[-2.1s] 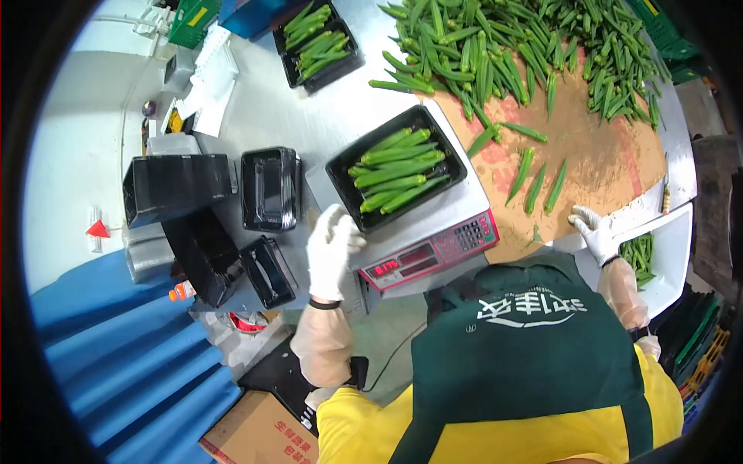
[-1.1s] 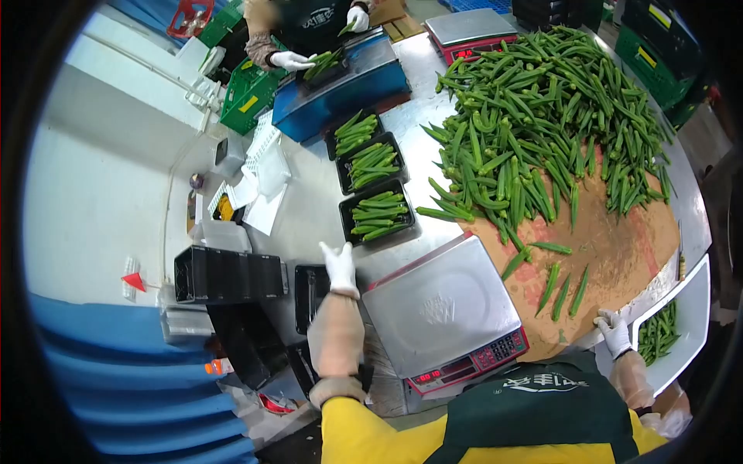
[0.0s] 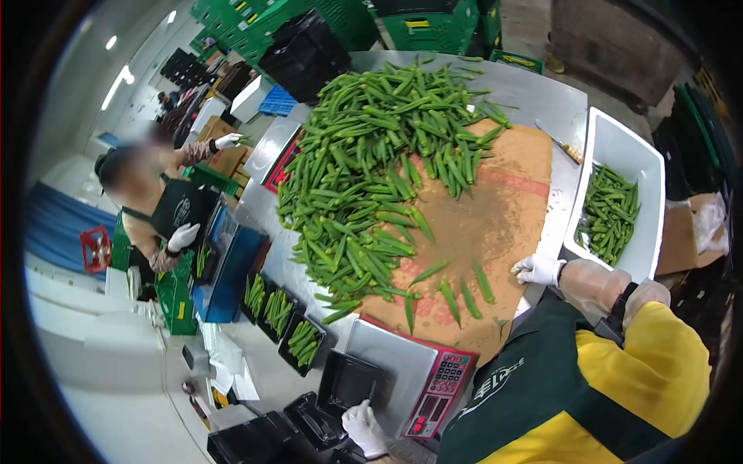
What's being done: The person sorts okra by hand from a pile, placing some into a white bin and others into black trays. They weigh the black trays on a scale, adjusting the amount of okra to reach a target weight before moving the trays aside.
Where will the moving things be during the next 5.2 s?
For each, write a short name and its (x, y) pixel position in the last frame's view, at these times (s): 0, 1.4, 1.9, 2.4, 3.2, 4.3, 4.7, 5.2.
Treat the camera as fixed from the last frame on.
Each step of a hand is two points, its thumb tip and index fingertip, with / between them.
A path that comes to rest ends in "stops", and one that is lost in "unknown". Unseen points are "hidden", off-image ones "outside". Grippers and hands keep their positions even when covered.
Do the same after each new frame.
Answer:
left hand: (369, 410)/(366, 404) (419, 182)/(400, 179) (431, 255)/(415, 249) (489, 267)/(469, 244) (486, 276)/(465, 258) (530, 217)/(528, 201) (446, 271)/(442, 266) (446, 291)/(442, 287)
right hand: (521, 275)/(515, 270) (432, 162)/(443, 156) (489, 168)/(481, 154) (506, 240)/(483, 212) (507, 197)/(498, 192) (607, 168)/(596, 156) (530, 141)/(524, 126) (560, 197)/(551, 190)

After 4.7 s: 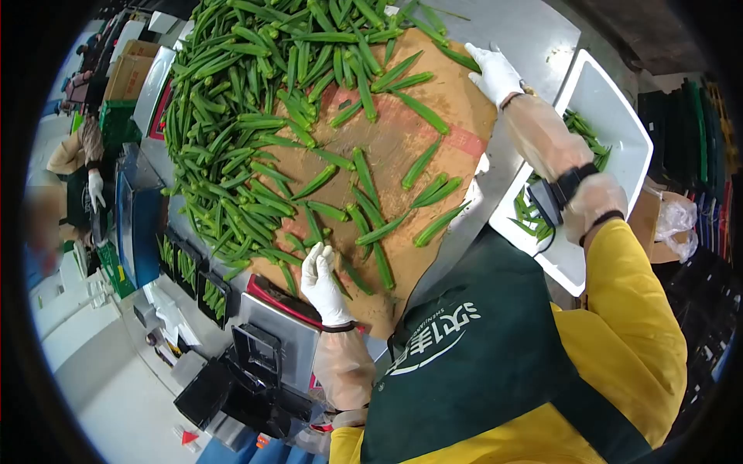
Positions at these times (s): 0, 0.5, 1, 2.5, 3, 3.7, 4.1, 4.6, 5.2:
left hand: (319, 256)/(318, 245) (325, 272)/(322, 263) (303, 297)/(300, 288) (295, 265)/(288, 260) (413, 271)/(408, 238) (273, 225)/(249, 220) (299, 182)/(266, 165) (386, 236)/(368, 201) (358, 264)/(336, 238)
right hand: (473, 71)/(469, 49) (491, 187)/(480, 171) (536, 210)/(525, 197) (523, 195)/(517, 179) (523, 121)/(513, 100) (407, 178)/(391, 159) (395, 180)/(384, 164) (436, 163)/(419, 135) (387, 255)/(349, 236)

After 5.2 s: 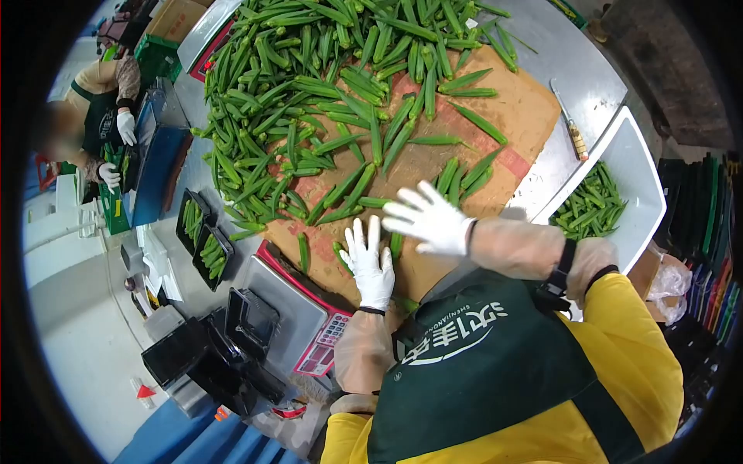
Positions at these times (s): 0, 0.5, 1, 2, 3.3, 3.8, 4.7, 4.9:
bunch of okra pods: hidden (372, 266) (372, 266) (363, 260) (380, 225) (394, 231) (227, 334) (254, 320)
small handful of okra pods: (467, 179) (467, 179) (467, 179) (483, 197) (564, 179) hidden hidden hidden
left hand: (386, 252)/(373, 220) (387, 302)/(373, 290) (395, 302)/(379, 295) (382, 260)/(350, 264) (370, 234)/(366, 216) (398, 242)/(399, 225) (231, 355)/(218, 327) (243, 343)/(223, 319)
right hand: (418, 250)/(387, 222) (518, 193)/(515, 161) (511, 198)/(528, 161) (482, 211)/(488, 179) (571, 197)/(567, 177) (396, 242)/(401, 191) (382, 259)/(374, 241) (408, 228)/(401, 212)

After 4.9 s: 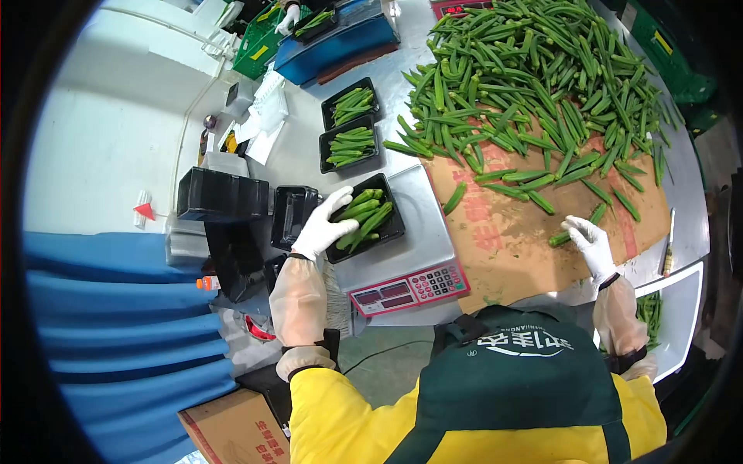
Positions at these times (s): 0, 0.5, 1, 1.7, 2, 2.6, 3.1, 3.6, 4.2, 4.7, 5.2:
black plastic tray: (362, 217) (362, 217) (362, 217) (362, 217) (362, 217) (362, 217) (368, 214) (348, 143) (337, 149) stops
bunch of okra pods: (362, 218) (362, 218) (362, 218) (362, 218) (362, 218) (362, 218) (369, 215) (350, 144) (337, 147) stops
green okra pod: (561, 239) (571, 234) (568, 222) (361, 220) (361, 243) (361, 243) (363, 238) (346, 157) hidden hidden hidden
long okra pod: hidden (414, 146) (414, 146) (414, 146) (433, 157) (385, 201) hidden hidden hidden hidden hidden
left hand: (355, 226)/(350, 191) (292, 250)/(288, 236) (290, 281)/(287, 269) (309, 267)/(305, 254) (290, 281)/(289, 273) (300, 275)/(299, 267) (332, 241)/(341, 242) (321, 163)/(323, 162) (325, 171)/(367, 139) (409, 225)/(437, 204) (461, 279)/(456, 253)
right hand: (571, 230)/(568, 218) (587, 247)/(585, 231) (571, 233)/(581, 221) (380, 223)/(371, 207) (397, 194)/(392, 173) (364, 232)/(354, 217) (454, 210)/(447, 199) (492, 209)/(491, 212) (392, 264)/(381, 257) (447, 320)/(453, 311) (462, 277)/(471, 282)

